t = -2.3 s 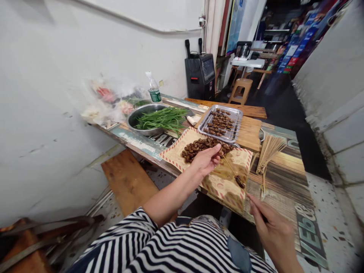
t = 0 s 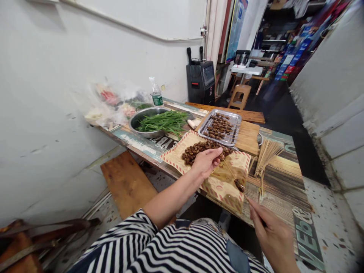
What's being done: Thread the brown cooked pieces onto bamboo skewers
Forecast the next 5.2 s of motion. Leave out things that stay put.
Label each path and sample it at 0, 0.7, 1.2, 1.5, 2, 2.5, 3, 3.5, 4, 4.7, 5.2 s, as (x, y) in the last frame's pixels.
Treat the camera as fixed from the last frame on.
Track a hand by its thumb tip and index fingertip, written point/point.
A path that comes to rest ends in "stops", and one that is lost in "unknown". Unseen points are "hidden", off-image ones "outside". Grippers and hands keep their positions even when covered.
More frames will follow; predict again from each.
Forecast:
bamboo skewer with brown pieces: (238, 184) (241, 184) (242, 183) (241, 183) (240, 185) (237, 187) (235, 185) (234, 183) (236, 179) (235, 177) (243, 178)
brown cooked piece: (222, 155) (227, 156) (229, 157) (229, 158) (229, 161) (229, 161) (229, 161) (230, 160) (231, 161) (233, 167) (240, 165)
left hand: (223, 149)/(221, 153) (229, 153)/(226, 154) (228, 154)/(226, 155) (229, 155)/(226, 156) (229, 158)/(229, 158) (230, 159)/(230, 159) (229, 158)/(229, 158) (231, 158)/(230, 157) (233, 160)/(231, 159) (235, 164)/(232, 163) (215, 150)/(215, 145)
right hand: (252, 211)/(246, 199) (253, 210)/(248, 199) (253, 209)/(249, 199) (253, 209)/(249, 198) (252, 209)/(247, 200) (244, 211)/(238, 203) (241, 206)/(238, 205) (240, 202)/(236, 203) (242, 200)/(239, 198) (241, 195)/(235, 193) (249, 198)/(244, 195)

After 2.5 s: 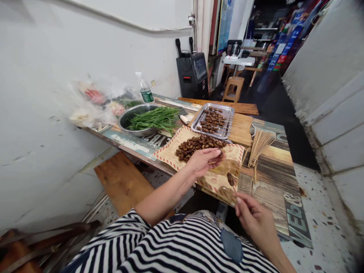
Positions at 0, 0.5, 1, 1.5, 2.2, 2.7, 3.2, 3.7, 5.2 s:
bamboo skewer with brown pieces: (230, 178) (228, 177) (227, 174) (229, 171) (228, 169) (236, 169) (239, 172) (240, 173) (237, 175)
brown cooked piece: (221, 154) (221, 154) (222, 153) (223, 153) (225, 159) (232, 157) (236, 160) (236, 161) (233, 163)
brown cooked piece: hidden hidden hidden hidden hidden hidden hidden (214, 156) (215, 166)
left hand: (221, 152)/(222, 152) (221, 151)/(221, 150) (222, 151)/(222, 150) (225, 152)/(223, 151) (227, 157)/(224, 155) (207, 143)/(207, 139) (209, 158)/(205, 158) (215, 158)/(216, 157) (217, 171)/(216, 169)
right hand: (237, 200)/(232, 194) (234, 196)/(231, 196) (233, 193)/(230, 194) (235, 190)/(233, 189) (234, 186)/(229, 185) (241, 188)/(237, 185) (245, 192)/(240, 189) stops

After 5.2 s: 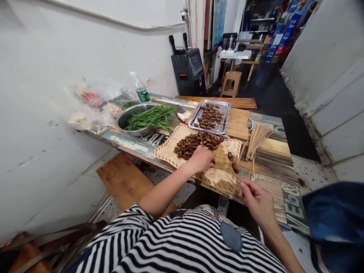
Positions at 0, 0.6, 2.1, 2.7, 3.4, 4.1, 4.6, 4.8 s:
brown cooked piece: (230, 156) (227, 157) (223, 160) stops
brown cooked piece: (213, 161) (220, 146) (213, 143) (213, 143) (213, 143) (214, 144) (216, 146) (217, 147)
left hand: (215, 165)/(214, 164) (219, 149)/(222, 144) (209, 140)/(211, 143) (210, 140)/(211, 143) (209, 140)/(211, 142) (213, 140)/(214, 143) (215, 142)/(216, 144) (217, 144)/(218, 145)
right hand: (242, 184)/(237, 182) (239, 187)/(235, 184) (240, 192)/(236, 187) stops

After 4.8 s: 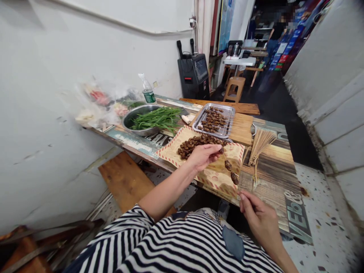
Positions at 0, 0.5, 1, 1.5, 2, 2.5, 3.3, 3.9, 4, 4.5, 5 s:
bamboo skewer with brown pieces: (234, 177) (234, 174) (232, 174) (232, 176) (231, 177) (227, 175) (228, 174) (227, 174) (226, 172) (228, 170) (234, 136)
brown cooked piece: (228, 165) (228, 162) (227, 163) (227, 165) (227, 165) (224, 163) (223, 163) (223, 163) (221, 161) (223, 159) (229, 133)
brown cooked piece: (221, 150) (223, 150) (222, 151) (223, 154) (222, 153) (220, 153) (219, 154) (219, 154) (218, 152) (219, 149) (223, 127)
left hand: (221, 147)/(222, 149) (222, 145)/(222, 148) (221, 148)/(220, 149) (222, 151)/(221, 150) (223, 151)/(222, 151) (221, 151)/(219, 149) (219, 151)/(218, 150) (218, 151)/(218, 149) (217, 149)/(217, 147) (212, 146)/(215, 145) (192, 147)/(191, 140)
right hand: (243, 199)/(237, 194) (240, 194)/(236, 189) (241, 195)/(237, 189) (241, 196)/(236, 192) (239, 197)/(235, 194) (233, 196)/(231, 194) (237, 193)/(233, 190) (235, 193)/(231, 190) (235, 194)/(231, 189) (237, 195)/(233, 189) (248, 152)/(244, 153)

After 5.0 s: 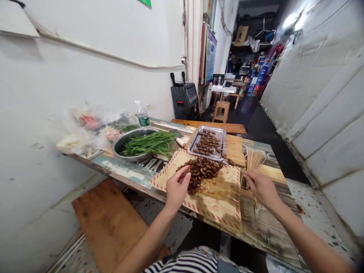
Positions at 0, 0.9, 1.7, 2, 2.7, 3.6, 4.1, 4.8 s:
bamboo skewer with brown pieces: (231, 162) (213, 141) (210, 143) stops
bamboo skewer: hidden hidden hidden hidden (265, 150) (261, 202) (241, 210) (237, 199)
left hand: (190, 174)/(189, 166) (187, 178)/(187, 172) (199, 186)/(197, 178) (203, 188)/(202, 180) (204, 185)/(206, 179) (214, 169)/(214, 166) (235, 206)/(235, 199) (225, 197)/(230, 193)
right hand: (244, 175)/(241, 176) (226, 146)/(227, 144) (255, 164)/(255, 165) unknown

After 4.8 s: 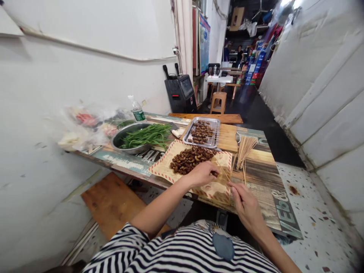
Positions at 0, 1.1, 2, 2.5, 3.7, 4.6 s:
brown cooked piece: (215, 173) (208, 162) (207, 158) (206, 160) (209, 163) (213, 163)
left hand: (216, 177)/(221, 174) (213, 163)/(208, 159) (204, 156)/(205, 157) (204, 156)/(204, 158) (210, 160)/(207, 158) (212, 162)/(210, 159)
right hand: (233, 190)/(227, 185) (232, 196)/(226, 190) (232, 200)/(227, 188) (233, 200)/(227, 188) (235, 202)/(229, 190) (231, 200)/(226, 193)

